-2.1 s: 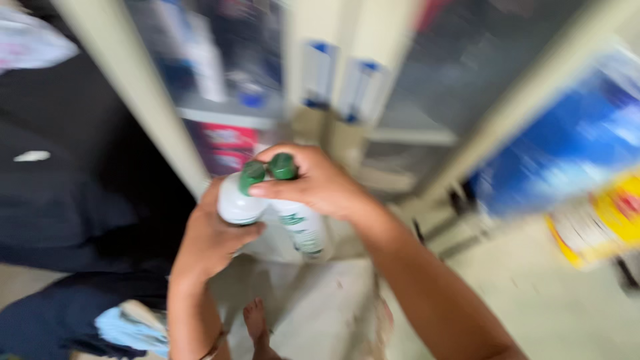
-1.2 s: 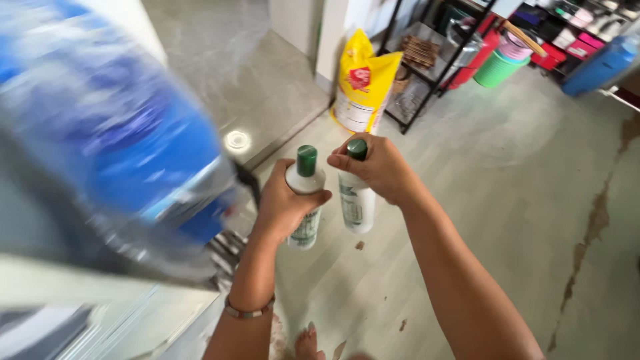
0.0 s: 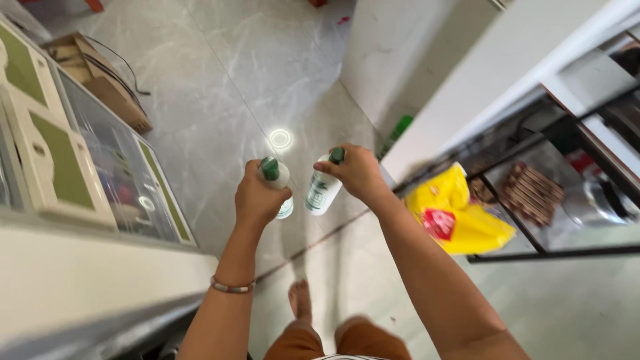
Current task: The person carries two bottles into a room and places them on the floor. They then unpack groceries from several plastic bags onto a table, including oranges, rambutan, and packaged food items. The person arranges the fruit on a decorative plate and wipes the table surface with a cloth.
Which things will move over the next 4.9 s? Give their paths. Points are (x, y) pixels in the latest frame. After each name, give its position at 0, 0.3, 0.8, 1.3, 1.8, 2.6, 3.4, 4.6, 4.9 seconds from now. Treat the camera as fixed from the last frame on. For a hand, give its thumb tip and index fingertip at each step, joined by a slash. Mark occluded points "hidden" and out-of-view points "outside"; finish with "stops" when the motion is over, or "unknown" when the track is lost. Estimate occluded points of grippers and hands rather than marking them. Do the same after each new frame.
white bottle with green cap: (277, 186) (253, 105) outside outside outside (349, 27) (369, 51) hidden hidden
white bottle with green cap: (323, 185) (305, 99) outside outside outside (375, 37) (380, 40) hidden hidden
left hand: (289, 190)/(267, 163) (263, 110)/(246, 85) outside outside outside (345, 30)/(356, 24) (360, 56)/(374, 41) outside outside
right hand: (316, 168)/(332, 159) (292, 82)/(308, 74) outside outside outside (375, 31)/(381, 32) (389, 19)/(399, 22) outside outside

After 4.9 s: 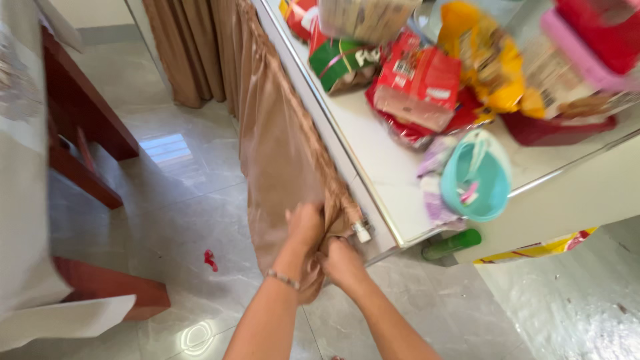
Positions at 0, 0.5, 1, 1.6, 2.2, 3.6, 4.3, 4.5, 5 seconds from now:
brown curtain: (290, 170) (125, 88) stops
left hand: (326, 211)/(327, 208) (193, 238)/(194, 233) outside outside outside outside outside outside outside
right hand: (320, 252)/(326, 250) (181, 281)/(181, 251) outside outside outside outside outside outside outside

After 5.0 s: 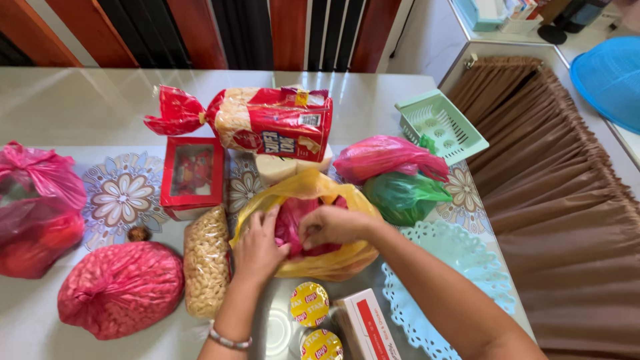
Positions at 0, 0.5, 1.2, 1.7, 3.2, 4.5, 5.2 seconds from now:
thin yellow plastic bag: (308, 225) (319, 239) (319, 239) (322, 233) (330, 235) (328, 239) (318, 250)
pink bag of garlic: (303, 226) (290, 229) (297, 214) (221, 193) (215, 209) stops
open pink bag of red onions: hidden hidden (341, 240) (325, 229) (317, 235) (325, 233) (371, 183)
left hand: (284, 247)/(274, 209) (257, 220)/(255, 219) (287, 160)/(291, 154) (214, 118)/(214, 120) (277, 216)/(285, 212) (324, 198)/(320, 200) (323, 68)/(315, 86)
right hand: (311, 246)/(308, 241) (305, 238)/(301, 205) (281, 165)/(276, 153) (353, 231)/(333, 217) (373, 256)/(366, 236) (346, 249)/(347, 201) (339, 240)/(335, 231)

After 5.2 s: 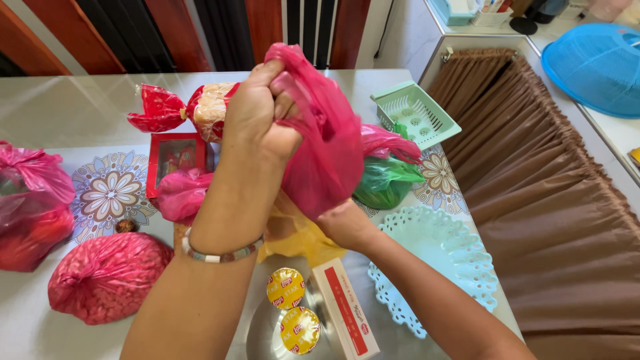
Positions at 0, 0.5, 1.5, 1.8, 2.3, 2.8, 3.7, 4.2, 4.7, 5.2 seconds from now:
thin yellow plastic bag: (298, 230) (302, 237) (265, 245) stops
open pink bag of red onions: (320, 145) (293, 178) outside outside (140, 342) outside outside outside outside outside
left hand: (279, 49)/(272, 65) (207, 21)/(204, 47) (121, 320)/(126, 318) (103, 358)/(96, 339) (83, 290)/(92, 295) (64, 338)/(80, 324) outside outside outside/(53, 346) outside/(40, 316)
right hand: (320, 223)/(316, 214) (308, 200)/(300, 184) (154, 339)/(157, 328) (249, 317)/(253, 316) (168, 330)/(150, 306) outside/(137, 335) (186, 304)/(175, 291) (199, 311)/(201, 308) (114, 350)/(141, 294) (94, 348)/(90, 341)

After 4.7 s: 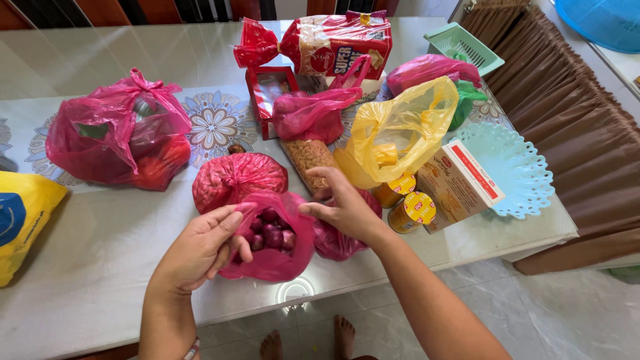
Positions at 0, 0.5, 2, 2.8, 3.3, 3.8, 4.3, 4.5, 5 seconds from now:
pink bag of garlic: (311, 114) (311, 114) (311, 114) (311, 114) (308, 96) (261, 106) (284, 199) (297, 219) (304, 231)
open pink bag of red onions: (268, 238) (264, 236) (176, 87) (198, 73) stops
small knotted pink bag of onions: (343, 230) (343, 230) (245, 110) (229, 113) (224, 114) stops
left hand: (235, 214)/(256, 210) (263, 247)/(241, 188) (132, 17)/(142, 25) (247, 81)/(253, 74) (279, 68)/(281, 73) (241, 35)/(256, 37) (261, 195)/(277, 175) (261, 216)/(275, 190) (269, 238)/(272, 224)
right hand: (302, 211)/(308, 174) (264, 226)/(259, 222) (262, 102)/(268, 95) (307, 64)/(300, 49) (360, 60)/(354, 60) (360, 36)/(352, 18) (318, 191)/(315, 172) (289, 206)/(283, 205) (293, 238)/(294, 236)

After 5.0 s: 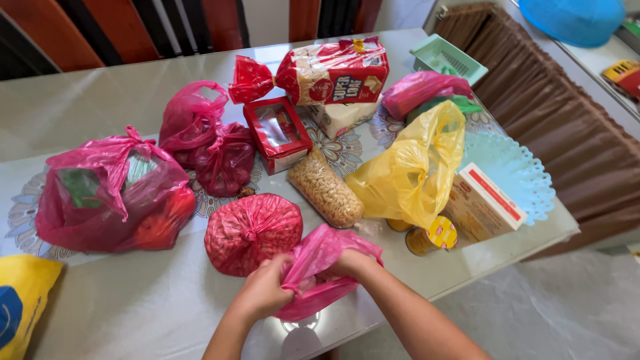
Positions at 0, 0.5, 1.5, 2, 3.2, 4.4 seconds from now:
pink bag of garlic: (325, 272) (316, 261) (301, 235) stops
left hand: (292, 288)/(293, 270) (247, 238)/(251, 218) (214, 149)/(212, 143) (213, 151)/(213, 152) (221, 155)/(215, 151) (219, 152)/(220, 147)
right hand: (315, 280)/(314, 277) (310, 246)/(314, 250) (226, 144)/(222, 144) (224, 141)/(220, 135) (224, 145)/(224, 141) (232, 159)/(225, 151)

